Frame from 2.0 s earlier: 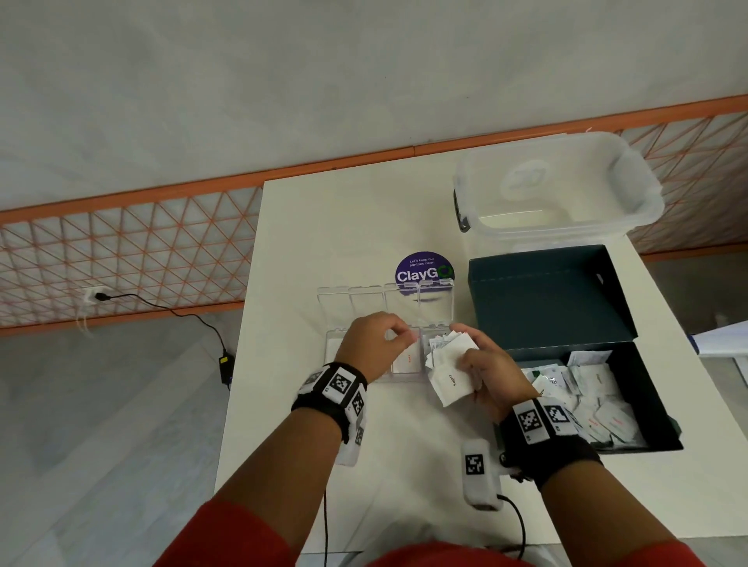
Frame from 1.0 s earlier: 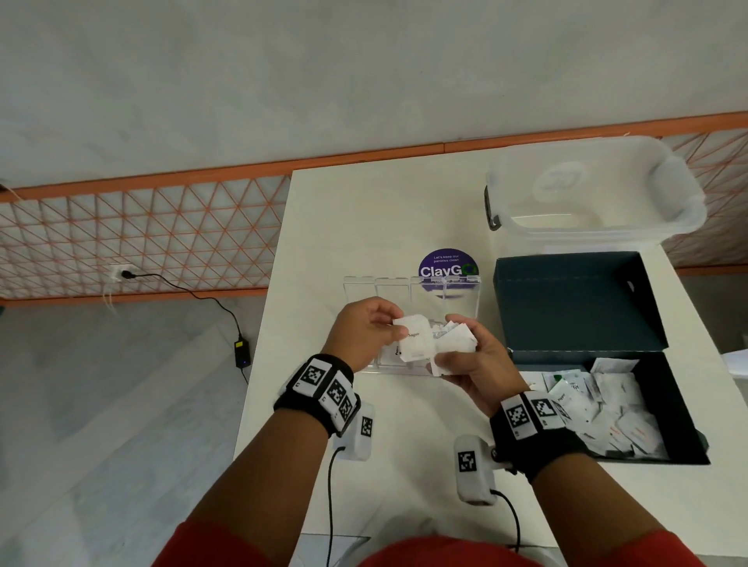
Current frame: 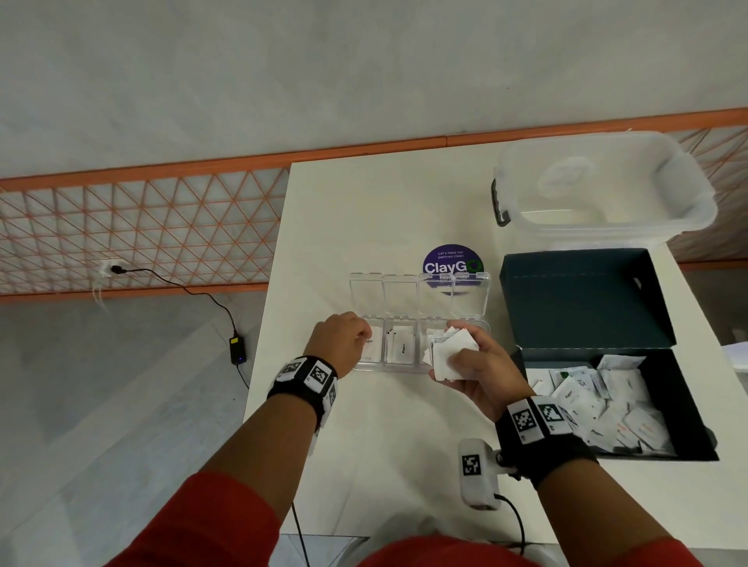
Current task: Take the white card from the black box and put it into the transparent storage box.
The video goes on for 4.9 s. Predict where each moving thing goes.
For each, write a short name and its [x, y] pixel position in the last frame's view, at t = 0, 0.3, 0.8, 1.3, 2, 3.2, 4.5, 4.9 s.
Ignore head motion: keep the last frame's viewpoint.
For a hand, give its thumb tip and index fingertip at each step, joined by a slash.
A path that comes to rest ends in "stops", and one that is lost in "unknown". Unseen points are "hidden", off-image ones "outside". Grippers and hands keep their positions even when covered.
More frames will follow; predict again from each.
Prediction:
stack of white packets: [451, 353] [450, 349] [458, 343] [455, 347] [451, 348] [466, 353] stops
white packet with dark print: hidden hidden [446, 352] [404, 316] [370, 341] hidden [367, 338] [367, 338]
left hand: [360, 333]/[369, 334] [428, 342]/[421, 329] [442, 355]/[435, 331] [389, 312]/[395, 318] [359, 340]/[358, 332] [405, 320]/[405, 318] [445, 324]/[448, 332] [448, 344]/[446, 335]
right hand: [449, 364]/[442, 328] [441, 356]/[442, 324] [457, 347]/[458, 318] [448, 351]/[451, 325] [446, 354]/[446, 327] [458, 357]/[457, 332] [482, 360]/[468, 328] [472, 357]/[461, 329]

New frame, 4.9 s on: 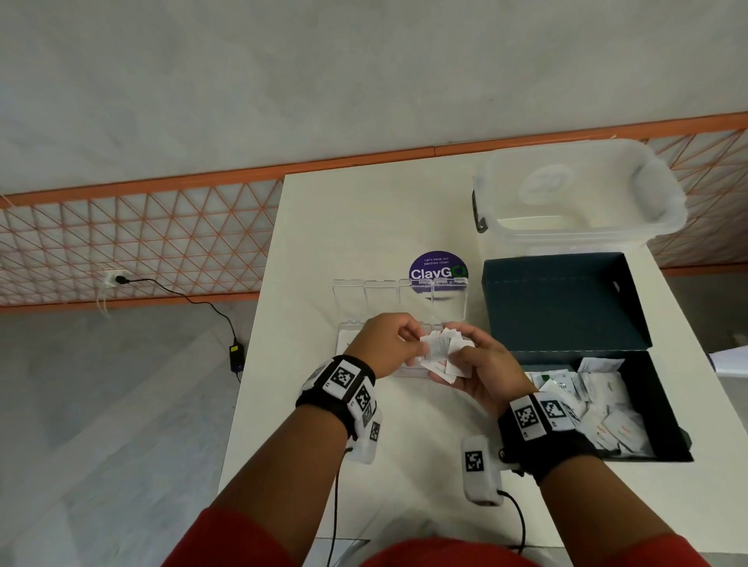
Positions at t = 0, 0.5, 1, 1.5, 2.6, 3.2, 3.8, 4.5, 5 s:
stack of white packets: [448, 353] [443, 358] [447, 356] [483, 352] [473, 350] [453, 351] [464, 353] stops
white and green Stevia packet: [435, 348] [415, 338] [418, 334] [437, 335] [442, 352] stops
white packet with orange print: hidden hidden hidden hidden [448, 330] [404, 324] [419, 350] [415, 357] hidden
left hand: [426, 348]/[424, 339] [397, 323]/[406, 327] [400, 324]/[402, 317] [419, 318]/[431, 314] [454, 340]/[452, 324] [396, 322]/[402, 307] [416, 347]/[418, 333] [403, 331]/[406, 325] [399, 331]/[403, 337]
right hand: [450, 360]/[439, 332] [442, 360]/[434, 333] [433, 358]/[433, 332] [482, 354]/[476, 331] [469, 347]/[466, 328] [453, 349]/[447, 330] [463, 352]/[461, 333] stops

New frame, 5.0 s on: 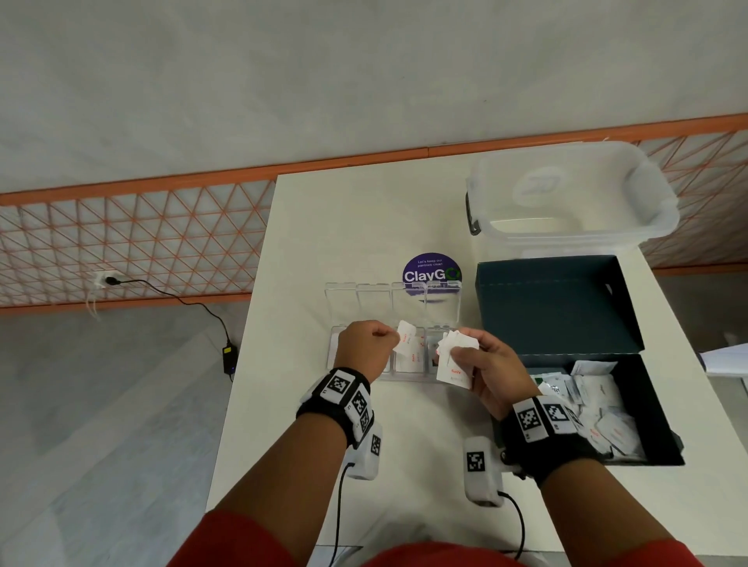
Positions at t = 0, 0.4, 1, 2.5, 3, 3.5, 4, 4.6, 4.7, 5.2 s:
stack of white packets: [456, 357] [456, 359] [454, 356] [461, 350] [456, 347] [447, 354] [439, 365] [454, 358] [455, 357] [460, 348]
white packet with orange print: hidden hidden hidden hidden hidden [432, 346] [421, 357] [411, 339] [408, 337] [409, 349]
left hand: [392, 335]/[396, 341] [393, 351]/[389, 349] [415, 335]/[421, 331] [398, 342]/[406, 339] [409, 352]/[411, 358] [437, 348]/[428, 332] [417, 351]/[420, 342] [390, 347]/[398, 340] [386, 346]/[397, 340] [403, 358]/[400, 356]
right hand: [451, 354]/[449, 335] [452, 354]/[451, 336] [451, 358]/[448, 335] [457, 352]/[456, 330] [453, 351]/[450, 329] [448, 363]/[436, 330] [433, 373]/[424, 340] [449, 359]/[448, 342] [450, 358]/[449, 340] [456, 349]/[456, 331]

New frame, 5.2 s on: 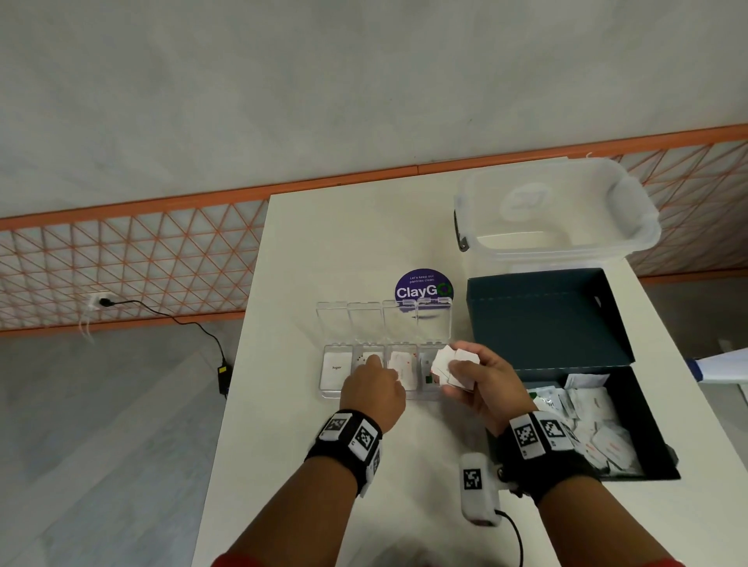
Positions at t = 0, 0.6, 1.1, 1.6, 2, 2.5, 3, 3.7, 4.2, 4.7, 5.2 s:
stack of white packets: [452, 365] [435, 380] [440, 377] [439, 375] [457, 368] [452, 372] [454, 373] [457, 388] [440, 384] [429, 358] [429, 351]
white packet with orange print: hidden [419, 378] [421, 379] [410, 365] [405, 369] [406, 367] [405, 367] [402, 367] hidden hidden hidden
white packet with orange print: hidden hidden hidden hidden hidden hidden [436, 383] [385, 383] [404, 369] [401, 371] [395, 374]
left hand: [396, 376]/[393, 374] [425, 378]/[423, 354] [408, 371]/[411, 371] [401, 364]/[408, 337] [397, 359]/[400, 354] [406, 358]/[408, 353] [424, 387]/[417, 357] [378, 381]/[385, 365] [391, 363]/[399, 352] [397, 369]/[396, 361] [386, 348]/[387, 335]
right hand: [448, 366]/[447, 348] [438, 389]/[425, 358] [440, 383]/[438, 359] [439, 382]/[440, 354] [459, 375]/[459, 350] [452, 378]/[451, 353] [447, 385]/[442, 358] [450, 398]/[447, 373] [435, 392]/[432, 368] [427, 366]/[425, 349] [428, 358]/[429, 347]

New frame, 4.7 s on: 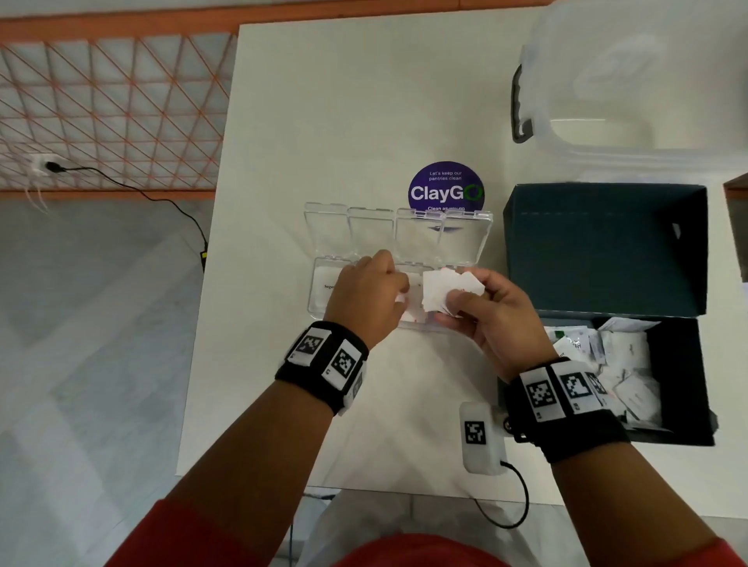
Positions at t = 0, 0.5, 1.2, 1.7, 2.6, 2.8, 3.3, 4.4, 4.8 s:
stack of white packets: [450, 290] [453, 282] [480, 300] [479, 306] [479, 312] [484, 312] [488, 312] [489, 310] [472, 307]
white packet with orange print: hidden [407, 271] [416, 299] [420, 287] [421, 286] [421, 290] stops
white packet with orange print: hidden [441, 282] [469, 298] [468, 304] [469, 311] [471, 312] [477, 311] [478, 308] [460, 306]
left hand: [406, 296]/[404, 285] [397, 274]/[401, 259] [412, 297]/[419, 282] [426, 298]/[426, 290] [430, 291]/[410, 291] [427, 307]/[423, 295] [441, 312]/[430, 295] [408, 292]/[415, 288] [402, 295]/[412, 291]
right hand: [446, 299]/[447, 279] [448, 289]/[453, 279] [479, 310]/[484, 299] [480, 314]/[482, 304] [480, 320]/[484, 311] [484, 320]/[488, 311] [488, 319]/[490, 308] [490, 317]/[491, 307] [472, 316]/[474, 307]

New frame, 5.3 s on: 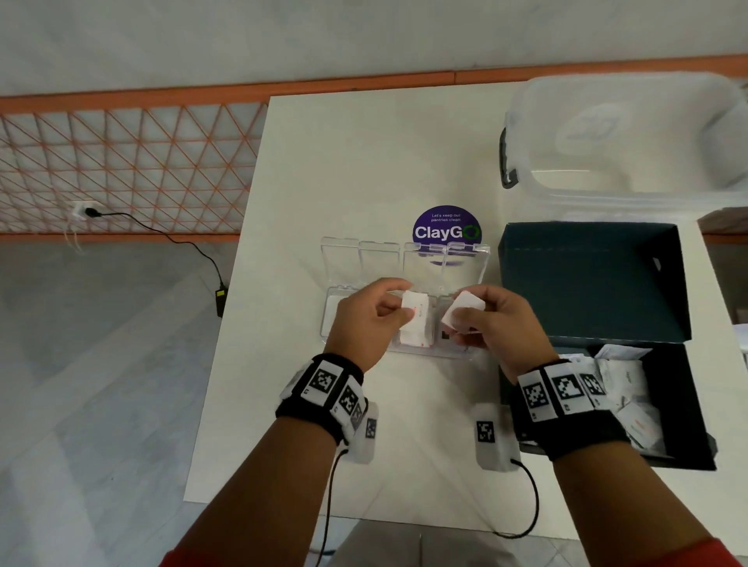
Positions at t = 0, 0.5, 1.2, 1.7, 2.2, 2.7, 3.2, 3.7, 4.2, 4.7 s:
white packet with orange print: [463, 310] [468, 314] [441, 323] [419, 321] stops
left hand: [411, 311]/[412, 285] [405, 318]/[418, 303] [409, 343]/[409, 330] [402, 341]/[406, 344] [401, 343]/[407, 336] [449, 436]/[463, 379] [450, 459]/[462, 379] [448, 461]/[458, 378] [535, 413]/[499, 353] [516, 405]/[496, 369]
right hand: [454, 317]/[451, 303] [470, 314]/[463, 300] [452, 314]/[445, 311] [431, 313]/[421, 312] [434, 316]/[432, 304] [534, 327]/[524, 329] [542, 412]/[525, 377] [552, 414]/[540, 393] [611, 382]/[611, 368] [617, 370]/[625, 385]

